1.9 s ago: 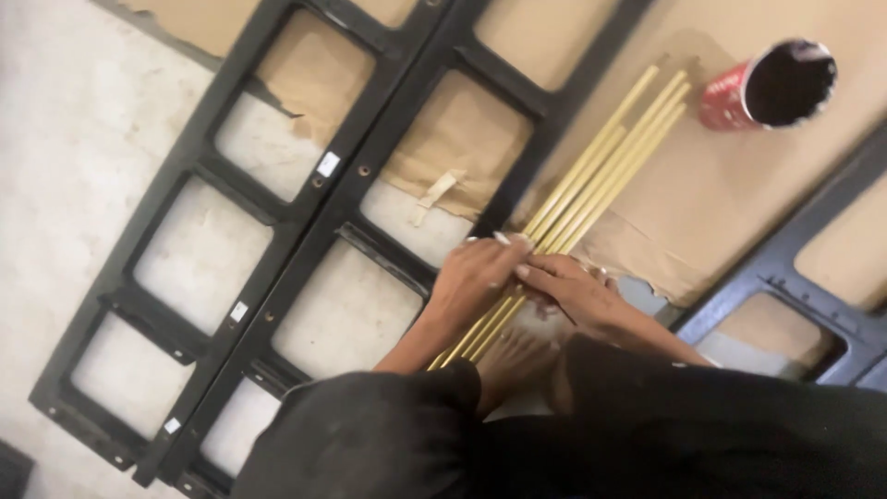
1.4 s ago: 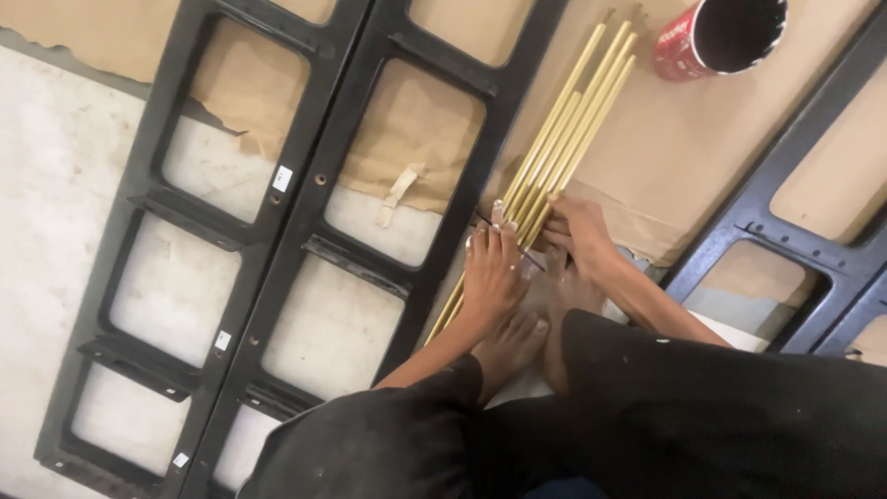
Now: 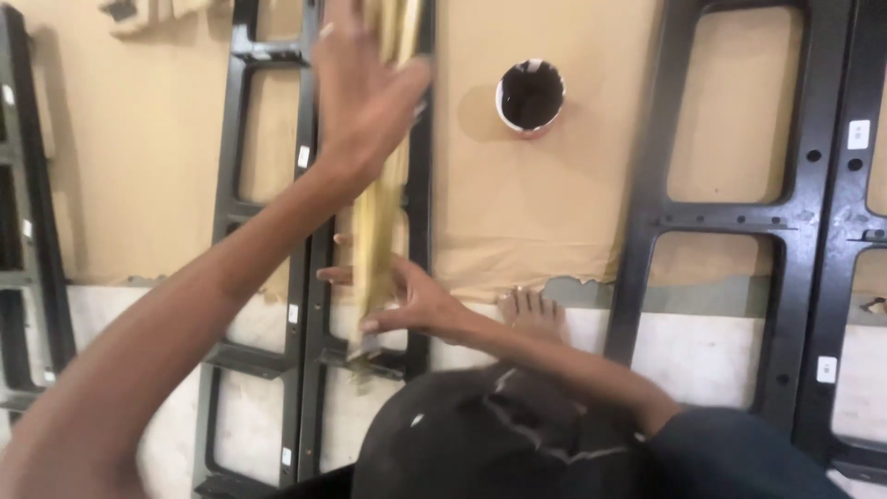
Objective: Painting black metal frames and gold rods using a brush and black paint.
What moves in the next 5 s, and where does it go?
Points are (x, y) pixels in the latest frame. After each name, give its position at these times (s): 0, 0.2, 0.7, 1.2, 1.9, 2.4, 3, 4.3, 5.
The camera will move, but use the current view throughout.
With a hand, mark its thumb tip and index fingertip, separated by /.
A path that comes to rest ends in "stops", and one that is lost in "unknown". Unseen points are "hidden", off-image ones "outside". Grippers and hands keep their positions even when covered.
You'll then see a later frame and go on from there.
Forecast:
bundle of gold rods: (388, 90) (533, 52) (647, 46) (635, 32) (607, 49) (595, 45) outside stops
red cup of black paint: (529, 97) (529, 97) (529, 97) (529, 97) (529, 97) (529, 97) (515, 90) outside outside
thin red-handled paintbrush: hidden hidden hidden (494, 42) (403, 196) (373, 247) (297, 197) outside outside
left hand: (414, 69)/(389, 33) outside/(546, 12) (650, 62)/(639, 70) (509, 38)/(485, 47) (477, 268)/(470, 257) (373, 237)/(383, 242) (279, 195)/(306, 193) outside outside
right hand: (372, 323)/(355, 235) (481, 233)/(486, 196) (601, 232)/(602, 207) (584, 222)/(605, 200) (588, 227)/(605, 217) (581, 228)/(610, 231) (496, 133)/(536, 71) (467, 18)/outside outside

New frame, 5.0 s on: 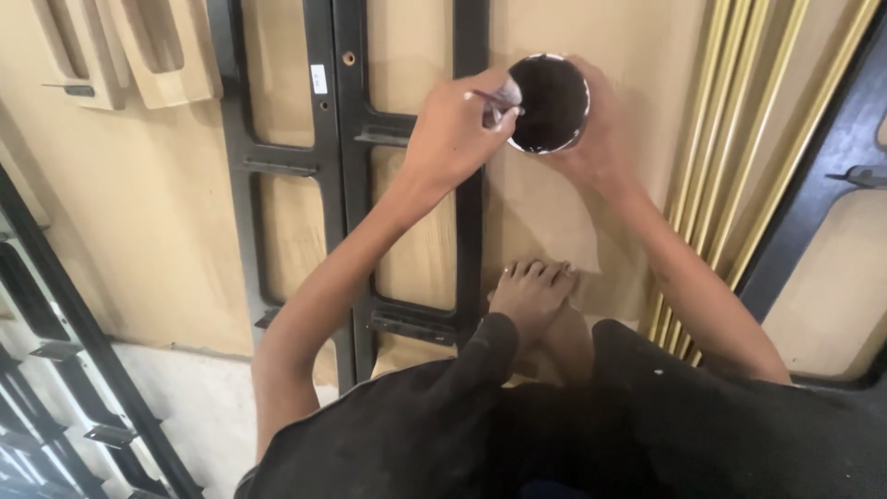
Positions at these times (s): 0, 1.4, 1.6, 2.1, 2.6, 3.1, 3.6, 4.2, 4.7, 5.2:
red cup of black paint: (546, 104) (519, 89) stops
thin red-handled paintbrush: (496, 103) (285, 106) (292, 100) (296, 95) (296, 77) (324, 82) (317, 56) (319, 40) (308, 44) (454, 89)
left hand: (515, 110)/(509, 98) (292, 100)/(282, 96) (302, 94)/(295, 88) (308, 88)/(302, 82) (308, 74)/(301, 65) (330, 77)/(324, 65) (331, 59)/(325, 50) (327, 46)/(321, 36) (321, 44)/(316, 43) (472, 97)/(469, 86)
right hand: (522, 145)/(567, 62) (491, 129)/(525, 58) (500, 131)/(533, 56) (502, 130)/(542, 53) (511, 136)/(547, 57) (506, 132)/(546, 55) (502, 129)/(541, 53) stops

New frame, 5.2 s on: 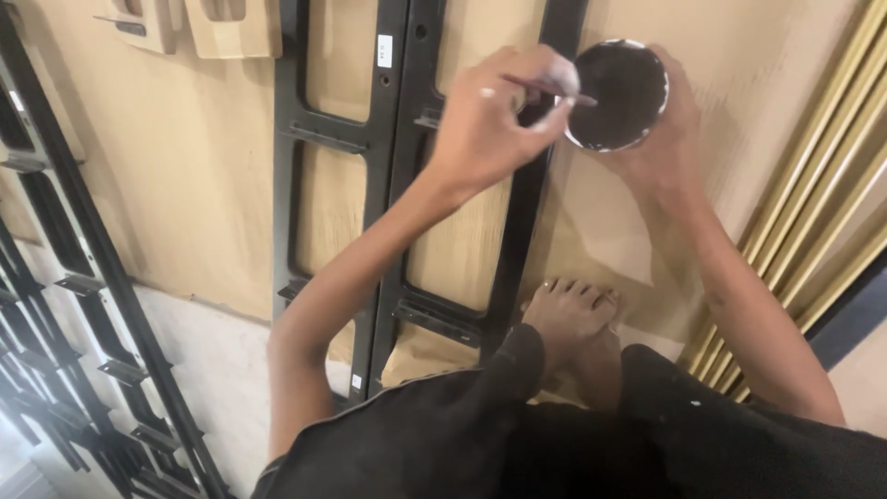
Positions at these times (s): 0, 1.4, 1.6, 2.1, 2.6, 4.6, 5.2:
red cup of black paint: (614, 96) (621, 92) (622, 91) (619, 92) (620, 93) (666, 96) (455, 229)
thin red-handled paintbrush: (550, 90) (332, 134) (334, 135) (342, 125) (344, 104) (437, 248) (422, 421)
left hand: (568, 101)/(569, 89) (332, 134)/(333, 127) (340, 132)/(337, 122) (350, 118)/(345, 109) (593, 318)/(605, 305) (431, 251)/(435, 247) (412, 434)/(416, 419)
right hand: (573, 133)/(642, 56) (581, 141)/(648, 56) (585, 141)/(648, 61) (579, 137)/(641, 55) (584, 143)/(649, 58) (623, 152)/(707, 71) (454, 264)/(444, 208)

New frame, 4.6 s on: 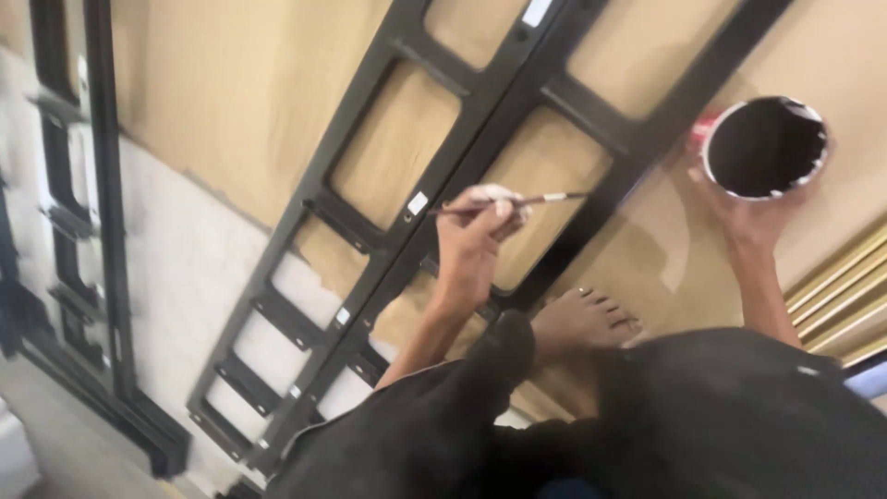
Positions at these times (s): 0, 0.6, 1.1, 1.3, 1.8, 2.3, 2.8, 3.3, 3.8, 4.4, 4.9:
red cup of black paint: (761, 148) (533, 192) (482, 233) (482, 236) (481, 241) (480, 239) (476, 244) (484, 235) stops
thin red-handled paintbrush: (510, 204) (445, 359) (399, 342) (412, 283) (441, 250) (420, 283) (403, 264) (362, 244) (392, 243) (403, 237) (404, 235)
left hand: (504, 204)/(508, 202) (432, 369)/(437, 356) (403, 343)/(405, 334) (424, 284)/(417, 274) (453, 257)/(448, 248) (433, 283)/(430, 273) (410, 270)/(410, 259) (354, 247)/(356, 243) (399, 236)/(391, 234) (410, 234)/(402, 231) (408, 230)/(404, 226)
right hand: (694, 185)/(810, 141) (512, 226)/(535, 169) (478, 261)/(482, 205) (482, 259)/(478, 204) (481, 259)/(471, 212) (482, 258)/(475, 207) (483, 267)/(479, 207) (481, 263)/(485, 204) (480, 247)/(485, 196) stops

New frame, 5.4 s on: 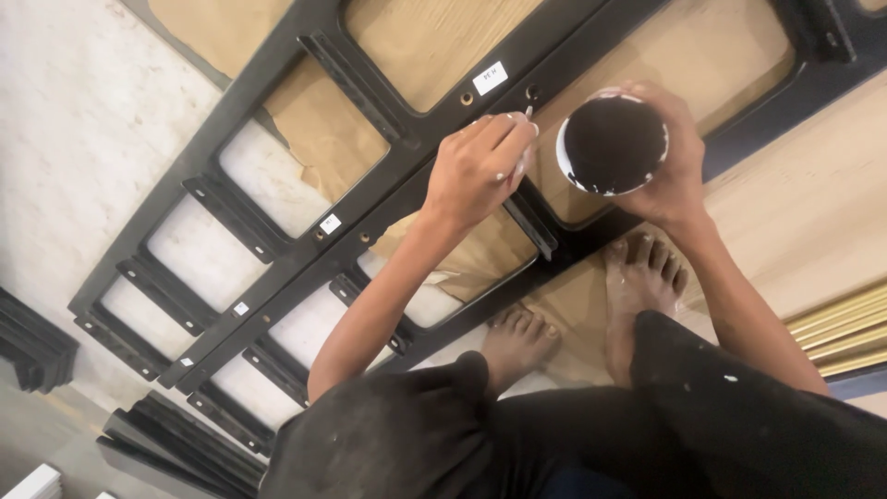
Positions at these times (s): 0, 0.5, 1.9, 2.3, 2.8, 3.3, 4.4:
red cup of black paint: (613, 143) (612, 145) (610, 144) (611, 145) (612, 144) (605, 145) (591, 153)
thin red-handled paintbrush: (523, 128) (509, 99) (541, 86) (526, 140) (521, 145) (532, 175) (469, 179)
left hand: (521, 141)/(524, 135) (523, 102)/(523, 88) (544, 83)/(547, 66) (531, 141)/(540, 123) (512, 150)/(533, 134) (549, 169)/(546, 155) (462, 175)/(468, 171)
right hand: (585, 163)/(635, 90) (585, 168)/(638, 90) (583, 171)/(635, 92) (582, 170)/(633, 94) (582, 170)/(632, 95) (581, 171)/(628, 94) (579, 180)/(602, 105)

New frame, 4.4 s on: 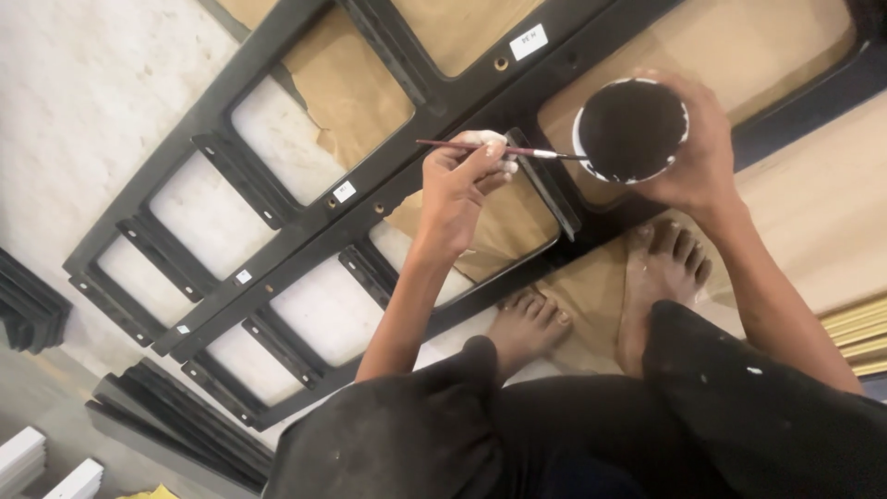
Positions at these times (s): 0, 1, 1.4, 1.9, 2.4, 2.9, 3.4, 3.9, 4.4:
red cup of black paint: (631, 130) (638, 129) (636, 129) (635, 131) (635, 130) (635, 130) (634, 129) (636, 125) (700, 151)
thin red-handled paintbrush: (502, 150) (452, 105) (455, 84) (490, 98) (489, 96) (489, 21) (512, 61) (453, 59) (384, 136)
left hand: (495, 144)/(501, 141) (463, 95)/(455, 87) (471, 80)/(464, 63) (486, 111)/(495, 102) (493, 84)/(500, 73) (499, 36)/(490, 20) (511, 56)/(523, 33) (474, 71)/(474, 57) (386, 137)/(380, 126)
right hand: (613, 159)/(650, 77) (612, 165)/(657, 81) (612, 164)/(655, 81) (612, 163)/(655, 83) (611, 160)/(655, 80) (614, 163)/(658, 76) (612, 160)/(657, 75) (612, 161)/(657, 78) (630, 188)/(737, 110)

